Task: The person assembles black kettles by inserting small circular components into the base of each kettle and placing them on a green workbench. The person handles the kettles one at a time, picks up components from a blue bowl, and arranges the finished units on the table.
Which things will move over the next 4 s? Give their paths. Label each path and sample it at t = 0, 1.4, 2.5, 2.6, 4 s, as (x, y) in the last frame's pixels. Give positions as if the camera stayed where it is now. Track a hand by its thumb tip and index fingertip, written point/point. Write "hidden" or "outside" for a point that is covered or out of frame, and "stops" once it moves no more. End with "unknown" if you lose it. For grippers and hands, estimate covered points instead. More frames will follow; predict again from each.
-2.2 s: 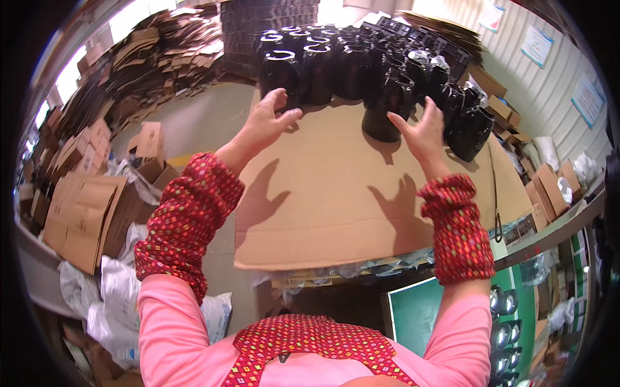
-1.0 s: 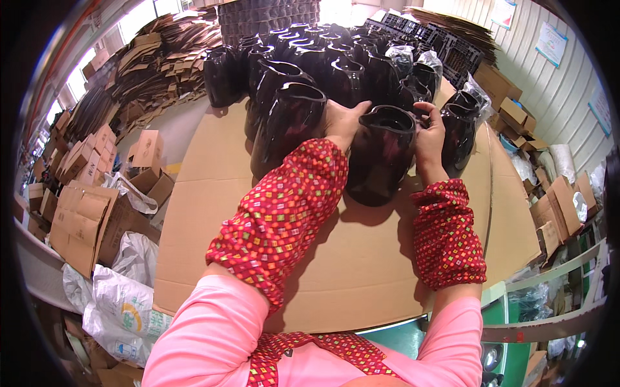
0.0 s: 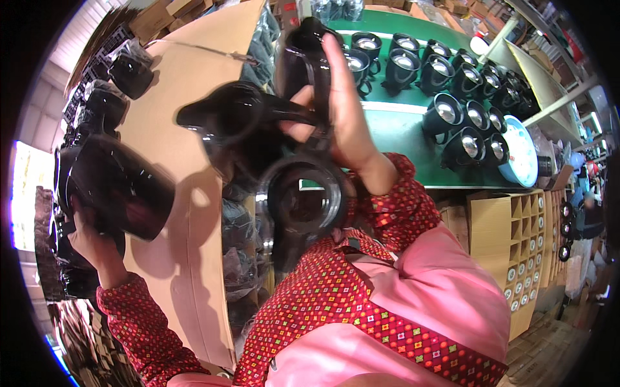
bunch of black kettle shells: (281, 135) (401, 141) (397, 145) (397, 142) hidden
bunch of black kettle shells: (114, 192) (333, 152) (317, 145) (314, 143) hidden
left hand: (78, 200)/(88, 212) (322, 158)/(322, 151) (315, 156)/(310, 151) (313, 158)/(307, 151) (431, 288)/(431, 282)
right hand: (283, 129)/(330, 41) (412, 151)/(405, 126) (431, 163)/(430, 155) (430, 164)/(430, 154) (425, 340)/(422, 337)

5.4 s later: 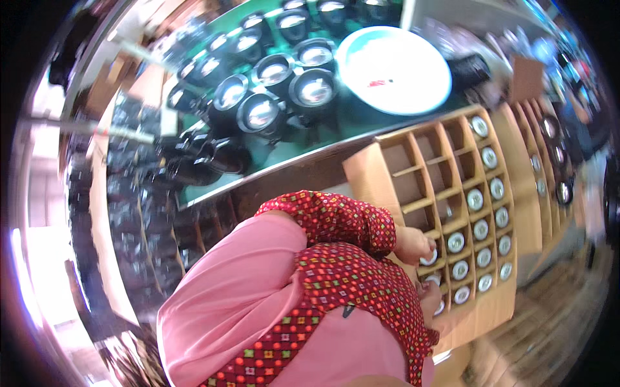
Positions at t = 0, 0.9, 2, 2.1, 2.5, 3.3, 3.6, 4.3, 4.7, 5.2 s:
black kettle shell: (194, 140) (194, 140) (194, 140) (194, 140) (203, 114) (211, 92) (278, 100) (274, 108) (198, 91) (152, 100)
silvery glass liner with white ring: (427, 253) (432, 246) (438, 220) (427, 199) (362, 143) (345, 129) (341, 124) (291, 113) (215, 101) (154, 98)
left hand: (416, 263)/(422, 257) (349, 203)/(358, 196) (421, 233)/(448, 198) (401, 220)/(430, 176) (225, 117)/(207, 108) (191, 128)/(187, 98) (264, 139)/(252, 95) (268, 150)/(251, 65) (197, 108)/(224, 80) (150, 115)/(161, 104)
right hand: (416, 281)/(426, 279) (417, 247)/(430, 243) (460, 236)/(436, 213) (452, 210)/(426, 191) (383, 143)/(352, 138) (350, 119)/(325, 113) (344, 128)/(336, 109) (366, 107)/(346, 99) (268, 116)/(299, 68) (193, 103)/(191, 104)

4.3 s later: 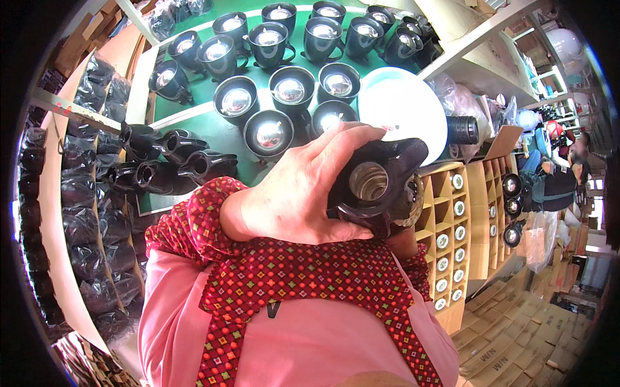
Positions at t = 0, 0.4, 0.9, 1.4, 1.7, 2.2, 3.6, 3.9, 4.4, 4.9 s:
black kettle shell: (376, 186) (314, 131) (171, 84) (190, 103) (195, 105) (194, 108) stops
black kettle shell: (207, 166) (207, 166) (207, 166) (207, 166) (207, 166) (207, 166) (207, 166) (207, 166) (188, 164) (383, 182)
silvery glass liner with white ring: (370, 182) (295, 137) (181, 80) (191, 103) (196, 107) (194, 105) (189, 107) stops
silvery glass liner with white ring: hidden hidden hidden hidden hidden (427, 255) (393, 183) (383, 180) (367, 187) (384, 213)
left hand: (359, 228)/(383, 133) (244, 127)/(283, 97) (150, 102)/(164, 87) (176, 111)/(180, 112) (192, 110)/(192, 113) (176, 97)/(177, 82) (375, 229)/(397, 149) (241, 175)/(227, 149) (172, 186)/(155, 170) (349, 222)/(330, 174)
right hand: (417, 184)/(389, 160) (387, 205)/(412, 153) (224, 108)/(219, 107) (236, 91)/(225, 77) (333, 152)/(335, 143) (429, 245)/(437, 243) (396, 198)/(380, 165) (411, 176)/(368, 166) (400, 188)/(369, 179) (383, 189)/(366, 176)

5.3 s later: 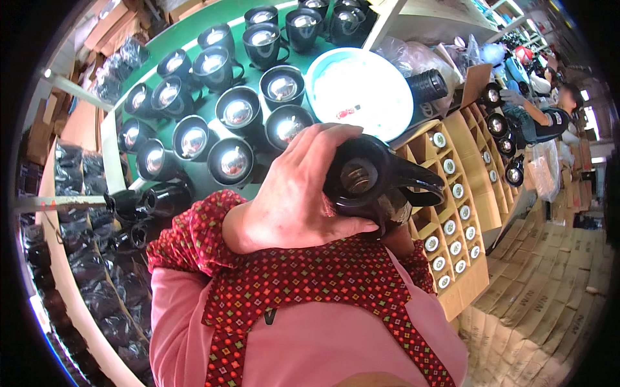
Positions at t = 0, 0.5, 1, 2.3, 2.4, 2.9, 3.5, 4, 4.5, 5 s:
black kettle shell: (370, 182) (375, 181) (360, 178) (181, 209) (179, 204) (192, 192) stops
silvery glass liner with white ring: (360, 179) (364, 177) (352, 174) (177, 214) (177, 208) (195, 193) stops
silvery glass liner with white ring: (449, 166) (449, 166) (449, 166) (449, 166) (449, 166) (449, 166) (442, 164) (466, 152) (344, 173) (313, 154)
left hand: (364, 222)/(359, 127) (363, 224)/(363, 124) (354, 228)/(344, 124) (201, 222)/(202, 210) (202, 217)/(202, 206) (179, 207)/(185, 202) (209, 237)/(209, 240) (315, 196)/(313, 172) (346, 211)/(336, 137) (181, 186)/(157, 173)
right hand: (378, 184)/(356, 173) (394, 194)/(370, 178) (400, 201)/(373, 181) (211, 219)/(205, 217) (210, 225)/(204, 223) (359, 180)/(360, 177) (436, 166)/(444, 159) (466, 158)/(472, 143) (357, 198)/(367, 109) (334, 137)/(298, 145)

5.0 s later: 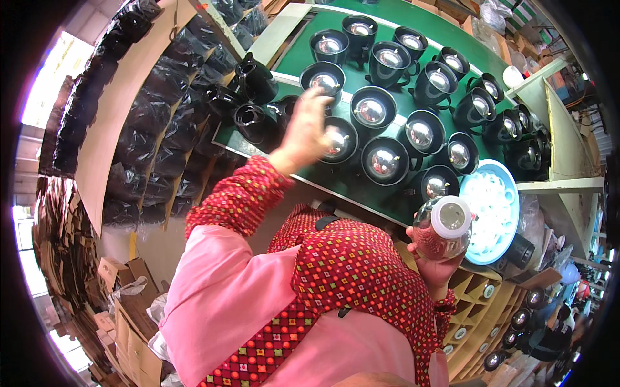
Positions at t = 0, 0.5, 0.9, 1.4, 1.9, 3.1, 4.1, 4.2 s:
black kettle shell: (284, 112) (283, 102) (408, 180) (439, 246) (440, 259) (445, 247) (299, 48) (283, 34)
silvery glass liner with white ring: (443, 227) (434, 234) (429, 236) (427, 230) (438, 253) (441, 240) (292, 40) (278, 28)
left hand: (333, 129)/(329, 98) (281, 106)/(277, 86) (358, 219)/(357, 144) (423, 279)/(470, 215) (414, 294)/(478, 234) (415, 284)/(480, 213) (274, 74)/(289, 54) (262, 60)/(274, 44)
right hand: (466, 235)/(440, 210) (454, 256)/(441, 236) (444, 242)/(424, 221) (421, 263)/(429, 243) (427, 272)/(428, 250) (450, 272)/(441, 249) (321, 90)/(318, 85) (305, 77)/(295, 62)

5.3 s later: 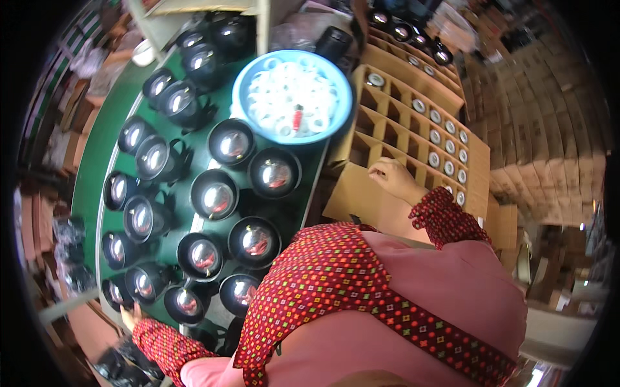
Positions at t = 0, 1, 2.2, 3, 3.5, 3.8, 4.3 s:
black kettle shell: hidden hidden (186, 344) (164, 311) (347, 205) (375, 177) (388, 178)
silvery glass liner with white ring: hidden (445, 151) (325, 175) (338, 198) (384, 186) (370, 179) (398, 195)
left hand: (120, 299)/(123, 295) (276, 181)/(267, 160) (190, 335)/(185, 349) outside/(169, 372) (412, 256)/(380, 246) (434, 227)/(409, 191) (434, 235)/(414, 185)
right hand: (373, 176)/(374, 173) (443, 156)/(445, 141) (338, 157)/(309, 194) (356, 183)/(328, 194) (372, 174)/(344, 180) (408, 170)/(381, 171) (422, 175)/(396, 170)

